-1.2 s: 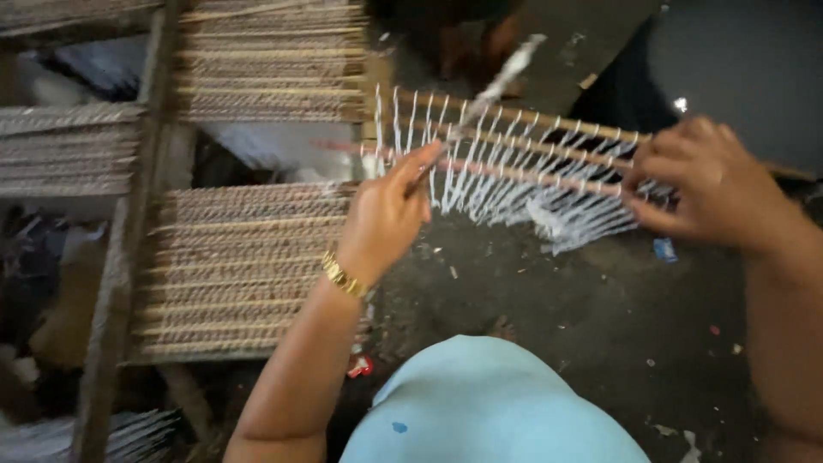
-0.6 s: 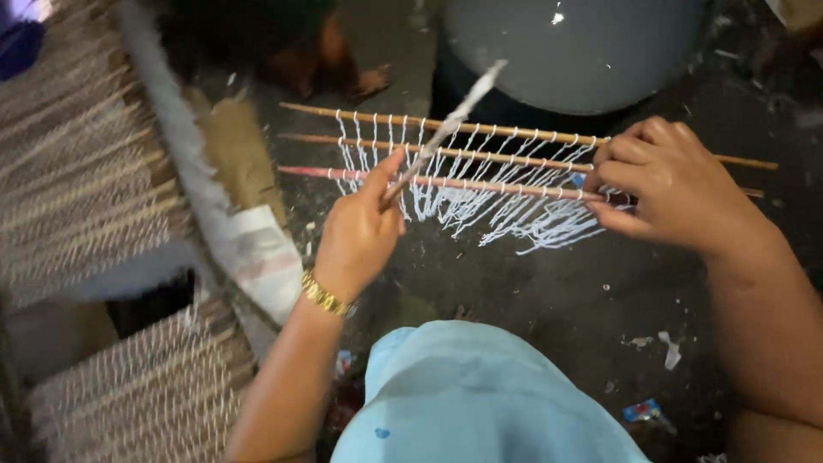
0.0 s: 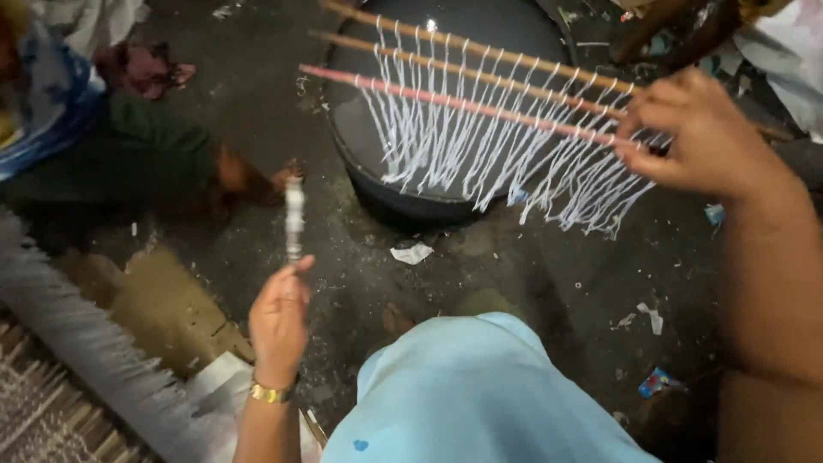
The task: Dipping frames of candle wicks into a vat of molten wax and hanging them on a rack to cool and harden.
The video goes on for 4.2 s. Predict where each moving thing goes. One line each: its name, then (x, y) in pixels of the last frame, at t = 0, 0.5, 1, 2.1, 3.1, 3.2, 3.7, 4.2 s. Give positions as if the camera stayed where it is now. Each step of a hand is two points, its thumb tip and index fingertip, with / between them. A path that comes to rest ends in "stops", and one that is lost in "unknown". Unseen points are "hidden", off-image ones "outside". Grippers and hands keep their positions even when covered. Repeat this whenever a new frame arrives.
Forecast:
bunch of three wooden sticks with white wicks: (514, 103) (517, 4) outside (455, 147) (478, 21) (476, 29) (466, 29) (453, 52)
thin wax-coated rod: (294, 229) (391, 120) (394, 210) (435, 236) (447, 231) (450, 230) (447, 192) (434, 190)
left hand: (292, 282)/(308, 264) (397, 157)/(400, 146) (402, 240)/(404, 232) (435, 243)/(446, 238) (444, 233)/(452, 225) (451, 228)/(456, 222) (446, 188)/(450, 185) (445, 170)/(444, 192)
right hand: (626, 157)/(624, 141) (633, 22)/(636, 6) outside (510, 191)/(511, 188) (546, 38)/(548, 25) (540, 45)/(543, 33) (539, 46)/(541, 37) (538, 72)/(537, 61)

